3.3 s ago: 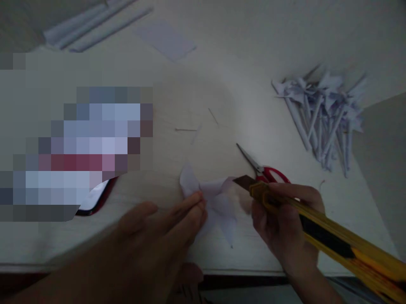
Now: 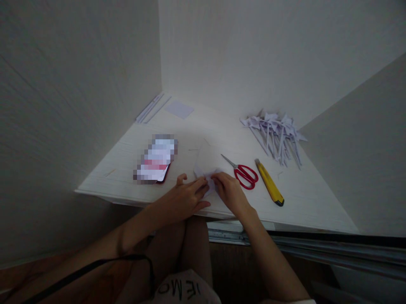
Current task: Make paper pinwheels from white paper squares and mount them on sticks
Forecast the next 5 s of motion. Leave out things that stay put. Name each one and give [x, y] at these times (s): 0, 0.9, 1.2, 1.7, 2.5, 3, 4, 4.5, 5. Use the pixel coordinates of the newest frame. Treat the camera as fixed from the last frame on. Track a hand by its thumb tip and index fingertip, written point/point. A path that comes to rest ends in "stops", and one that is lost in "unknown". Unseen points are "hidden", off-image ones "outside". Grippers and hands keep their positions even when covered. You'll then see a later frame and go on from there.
white paper pinwheel head: [209, 180] [208, 182] [205, 184] [208, 181] [206, 175] [210, 174] [221, 176] [219, 171] [220, 172]
left hand: [207, 203]/[210, 189] [202, 189]/[208, 181] [199, 180]/[195, 163] [206, 176]/[202, 178] [205, 179]/[202, 182] [212, 176]/[205, 179] [216, 179]/[212, 187] [216, 177]/[212, 181] [216, 177]/[212, 179]
right hand: [216, 180]/[209, 180] [214, 182]/[208, 183] [216, 182]/[210, 183] [217, 185]/[210, 182] [217, 186]/[212, 183] [218, 183]/[215, 179] [225, 186]/[222, 190] [221, 180]/[220, 184] [221, 180]/[221, 185]

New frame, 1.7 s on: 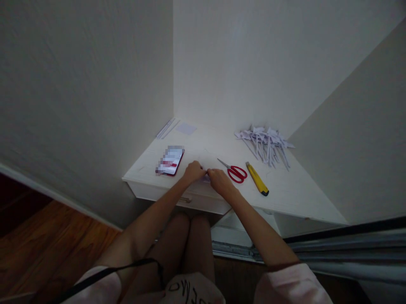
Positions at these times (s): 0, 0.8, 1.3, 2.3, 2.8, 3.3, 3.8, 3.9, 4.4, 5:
white paper pinwheel head: [206, 176] [205, 171] [206, 168] [212, 167] [213, 165] [213, 166] [213, 168] [214, 168] [211, 172] [213, 170]
left hand: [205, 172]/[202, 174] [205, 175]/[202, 177] [209, 170]/[204, 174] [210, 169]/[207, 174] [210, 169]/[208, 172] [210, 170]/[209, 172] [210, 171]/[210, 172] [211, 171]/[210, 172] [210, 173]/[210, 174] [212, 174]/[213, 174]

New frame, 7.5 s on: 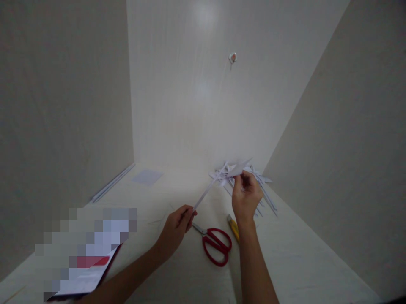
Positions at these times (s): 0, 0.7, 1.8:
white paper pinwheel head: [238, 170] [239, 169] [239, 178]
left hand: [195, 208]/[196, 217] [196, 210]/[196, 218] [192, 213]/[199, 206]

